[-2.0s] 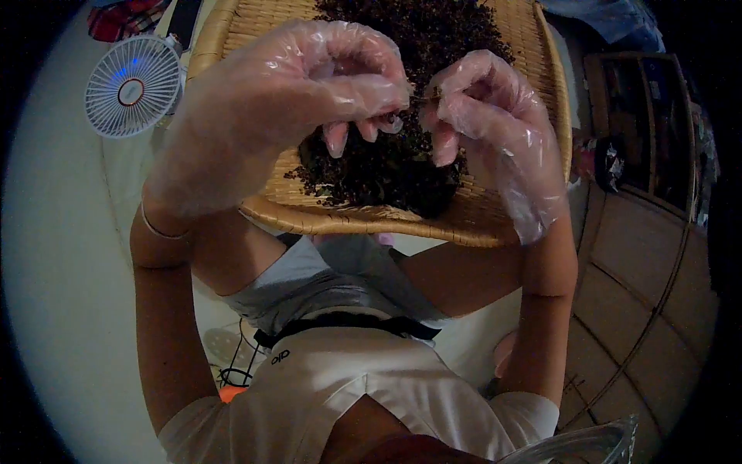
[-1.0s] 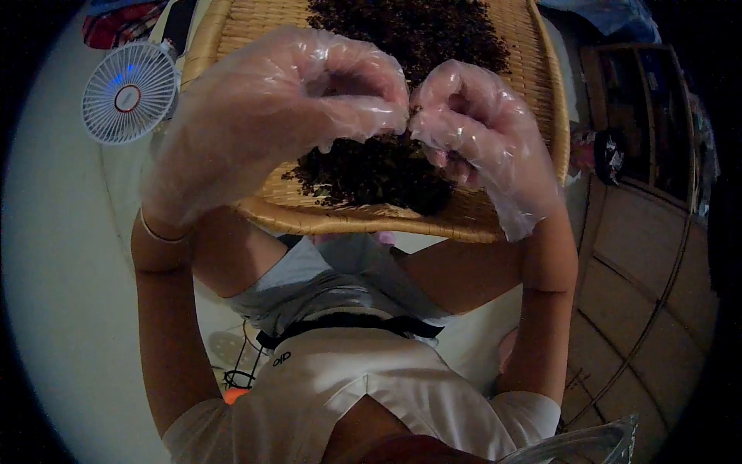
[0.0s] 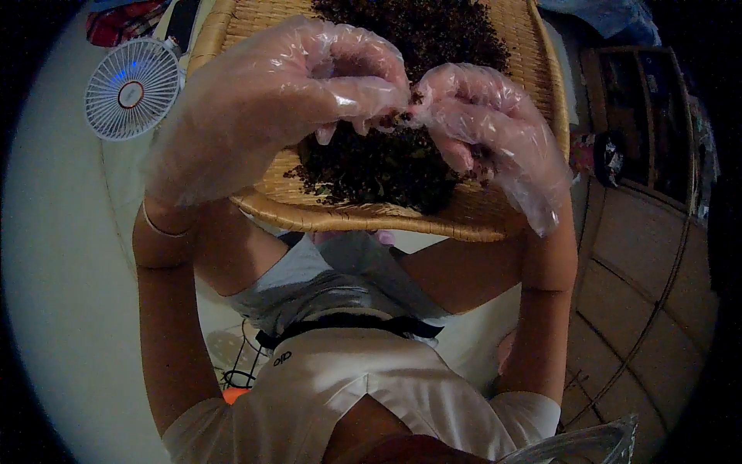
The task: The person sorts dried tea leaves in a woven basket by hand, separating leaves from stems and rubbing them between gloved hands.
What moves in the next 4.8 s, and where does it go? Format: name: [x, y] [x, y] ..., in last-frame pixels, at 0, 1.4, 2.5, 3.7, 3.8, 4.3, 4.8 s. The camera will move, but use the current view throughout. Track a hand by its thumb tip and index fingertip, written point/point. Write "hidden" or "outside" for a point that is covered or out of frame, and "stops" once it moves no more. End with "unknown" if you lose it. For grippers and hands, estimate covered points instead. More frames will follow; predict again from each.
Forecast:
small dark dried tea sprig: [410, 107] [415, 95] [415, 96] [407, 88] [411, 88] [421, 85] [420, 85]
left hand: [398, 107]/[384, 108] [398, 88]/[386, 96] [407, 88]/[395, 99] [431, 58]/[396, 80] [435, 57]/[405, 82] [428, 66]/[407, 72] [443, 64]/[413, 71]
right hand: [435, 107]/[415, 114] [414, 115]/[413, 102] [416, 113]/[432, 114] [408, 122]/[404, 100] [403, 122]/[402, 94] [412, 112]/[406, 92] [417, 108]/[408, 97]

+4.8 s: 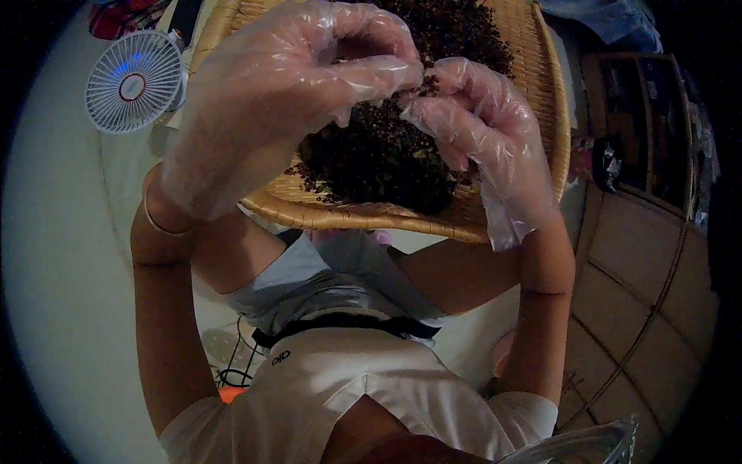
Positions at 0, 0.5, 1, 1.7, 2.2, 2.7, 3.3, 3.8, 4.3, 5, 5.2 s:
small dark dried tea sprig: [425, 82] [414, 81] [429, 87] [426, 89] [406, 75] hidden hidden hidden hidden hidden hidden
left hand: [449, 61]/[419, 68] [403, 59]/[385, 70] [413, 67]/[397, 69] [413, 69]/[403, 69] [410, 36]/[387, 61] [397, 12]/[376, 3] [377, 112]/[385, 120] [383, 95]/[371, 137] [341, 47]/[364, 62] [332, 50]/[336, 28] outside
right hand: [421, 104]/[412, 94] [423, 110]/[414, 95] [432, 109]/[426, 88] [435, 100]/[424, 85] [452, 81]/[422, 126] [522, 64]/[447, 80] [444, 116]/[413, 95] [441, 114]/[416, 103] [481, 22]/outside [335, 198]/[363, 170] [241, 244]/[283, 224]

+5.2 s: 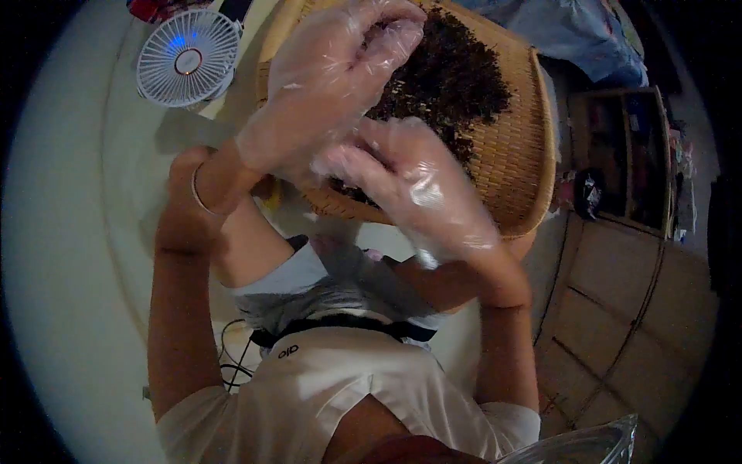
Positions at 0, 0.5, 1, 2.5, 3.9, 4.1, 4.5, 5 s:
left hand: [421, 38]/[415, 28] [430, 19]/outside [422, 36]/outside [275, 69]/[299, 60] [425, 93]/[417, 101] [429, 86]/[424, 96] [428, 79]/[426, 88] [412, 56]/[423, 85]
right hand: [341, 157]/[358, 163] [340, 121]/[353, 128] [321, 178]/[326, 184] [381, 166]/[378, 153] [445, 110]/[438, 91] [453, 100]/[438, 87] [443, 104]/[436, 102] [441, 97]/[443, 109]

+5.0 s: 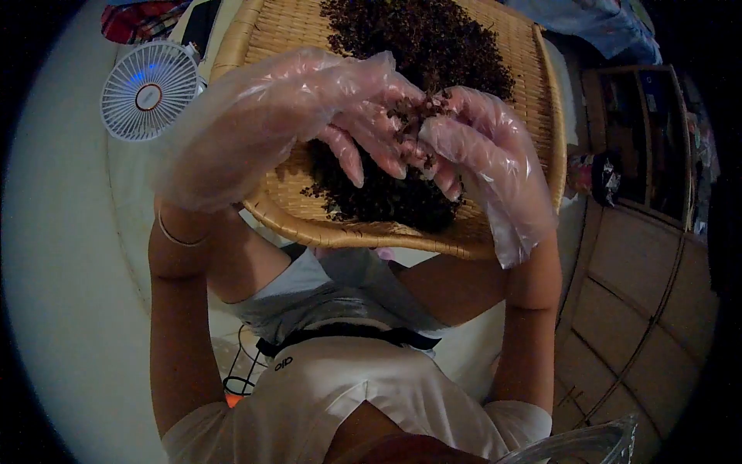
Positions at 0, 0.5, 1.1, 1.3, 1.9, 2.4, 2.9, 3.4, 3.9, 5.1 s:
small dark dried tea sprig: [417, 118] [417, 120] [421, 128] [406, 131] [398, 118] [398, 121] [397, 116] [392, 101] [397, 102] [414, 129]
left hand: [361, 68]/[399, 98] [403, 125]/[406, 126] [407, 130]/[408, 139] [405, 127]/[406, 133] [394, 114]/[399, 116] [392, 122]/[397, 128] [398, 99]/[403, 111] [383, 75]/[398, 90] [380, 76]/[400, 85] [405, 106]/[412, 113]
right hand: [427, 121]/[433, 135] [467, 111]/[432, 101] [458, 131]/[436, 117] [454, 131]/[461, 95] [418, 134]/[421, 112] [424, 129]/[419, 111] [441, 139]/[438, 104] [422, 173]/[429, 137] [424, 145]/[430, 126] [436, 141]/[446, 125]

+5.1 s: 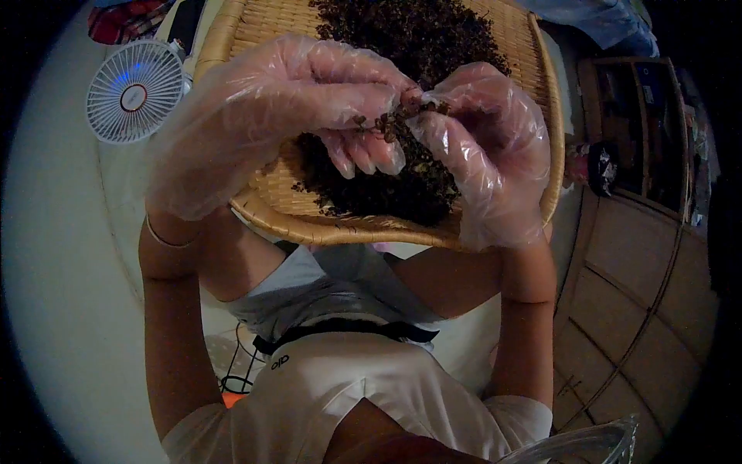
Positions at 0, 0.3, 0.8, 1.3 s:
small dark dried tea sprig: [401, 118] [405, 120] [409, 130] [414, 140]
left hand: [390, 94]/[399, 102] [388, 102]/[401, 104] [397, 128]/[404, 123] [394, 146]/[400, 132]
right hand: [426, 131]/[436, 114] [426, 131]/[440, 115] [424, 138]/[437, 128] [433, 142]/[434, 133]

